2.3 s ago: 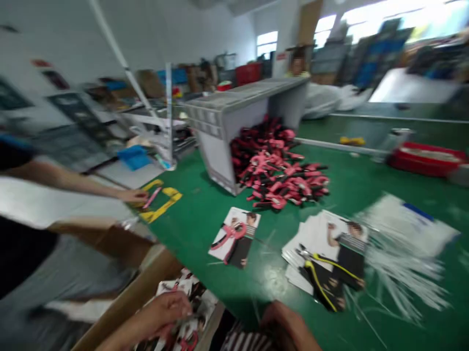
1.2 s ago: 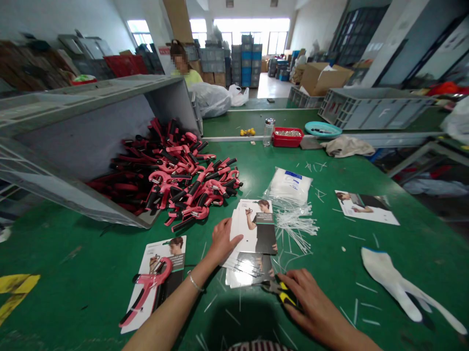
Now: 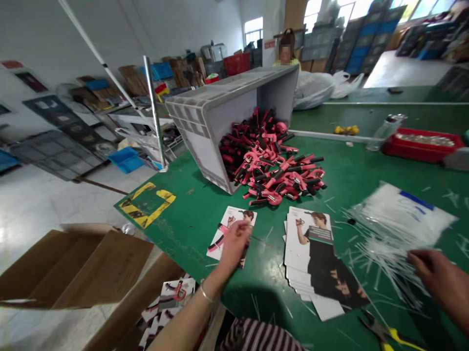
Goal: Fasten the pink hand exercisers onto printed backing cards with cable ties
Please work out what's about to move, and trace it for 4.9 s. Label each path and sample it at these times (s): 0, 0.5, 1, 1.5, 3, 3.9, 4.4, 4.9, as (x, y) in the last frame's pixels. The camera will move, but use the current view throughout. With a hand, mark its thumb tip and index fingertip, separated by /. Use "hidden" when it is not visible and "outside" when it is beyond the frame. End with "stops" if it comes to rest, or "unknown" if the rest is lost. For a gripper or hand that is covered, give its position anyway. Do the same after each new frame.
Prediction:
printed backing card: (315, 252) (315, 252) (315, 252) (315, 252) (318, 270) (324, 255) (322, 245) (322, 247)
white cable tie: hidden (409, 277) (343, 274) (340, 262) (361, 275) (334, 248) (333, 241) (336, 246)
left hand: (249, 229)/(248, 224) (297, 244)/(293, 235) (339, 279)/(338, 281) (308, 259)/(305, 257) (323, 271)/(321, 259) (327, 258)/(332, 252) (322, 247)/(323, 238) unknown
right hand: (416, 262)/(415, 263) (416, 269)/(405, 274) (346, 279)/(346, 287) (327, 264)/(323, 268) (346, 269)/(334, 266) (341, 255)/(333, 252) (340, 246)/(332, 242) (340, 250)/(334, 251)

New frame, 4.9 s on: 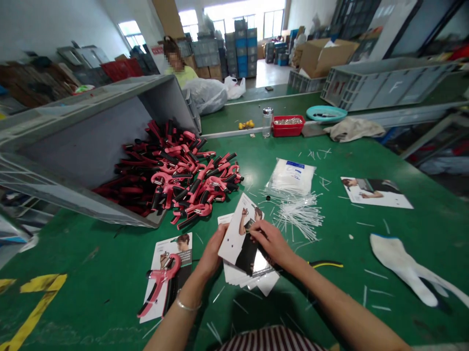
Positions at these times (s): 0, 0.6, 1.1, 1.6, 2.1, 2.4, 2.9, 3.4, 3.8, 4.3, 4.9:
printed backing card: (243, 236) (246, 245) (250, 256) (260, 266) (260, 269) (247, 254) (246, 252) (247, 261) (246, 262) (242, 267) (239, 273)
white cable tie: hidden hidden (287, 203) (254, 230) (248, 234) (242, 221) (243, 219) (236, 232) hidden hidden hidden
right hand: (252, 232)/(250, 235) (284, 222)/(286, 223) (291, 195)/(292, 200) (266, 225)/(266, 222) (261, 232)/(260, 229) (247, 223)/(248, 222) (246, 220)/(246, 219) (239, 233)/(237, 233) (236, 233)/(235, 232) (234, 240)/(232, 238) (232, 261)/(231, 248)

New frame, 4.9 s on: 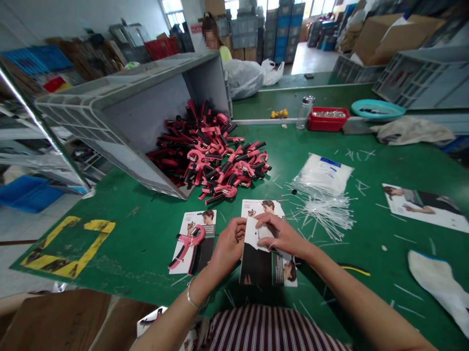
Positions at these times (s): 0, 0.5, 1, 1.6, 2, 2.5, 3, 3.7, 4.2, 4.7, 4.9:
printed backing card: (267, 253) (267, 254) (264, 236) (262, 225) (263, 233) stops
pink and black hand exerciser: hidden hidden (255, 165) (253, 159) (251, 158) (254, 212) (258, 224) (262, 224) stops
left hand: (253, 234)/(250, 224) (251, 220)/(252, 222) (246, 210)/(247, 211) (249, 239)/(246, 238) (233, 208)/(228, 195) (246, 205)/(249, 206) (250, 213)/(256, 212) (263, 219)/(266, 216) stops
right hand: (260, 240)/(259, 229) (253, 237)/(253, 231) (258, 221)/(256, 223) (255, 171)/(251, 167) (255, 174)/(255, 169) (263, 214)/(268, 212) (266, 232)/(263, 227) (266, 225)/(262, 224) (263, 227)/(261, 228) stops

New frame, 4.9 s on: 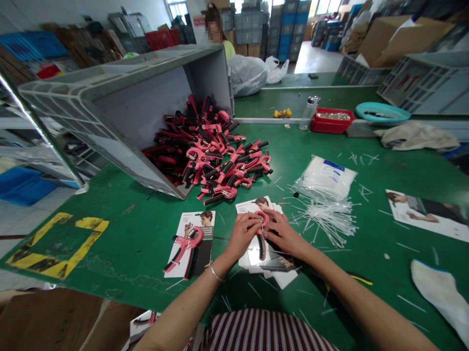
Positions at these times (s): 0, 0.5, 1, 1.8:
left hand: (261, 224)/(266, 223) (264, 222)/(264, 225) (265, 247)/(258, 235) (246, 247)/(248, 250)
right hand: (263, 232)/(263, 235) (266, 222)/(262, 215) (273, 229)/(267, 227) (263, 246)/(258, 249)

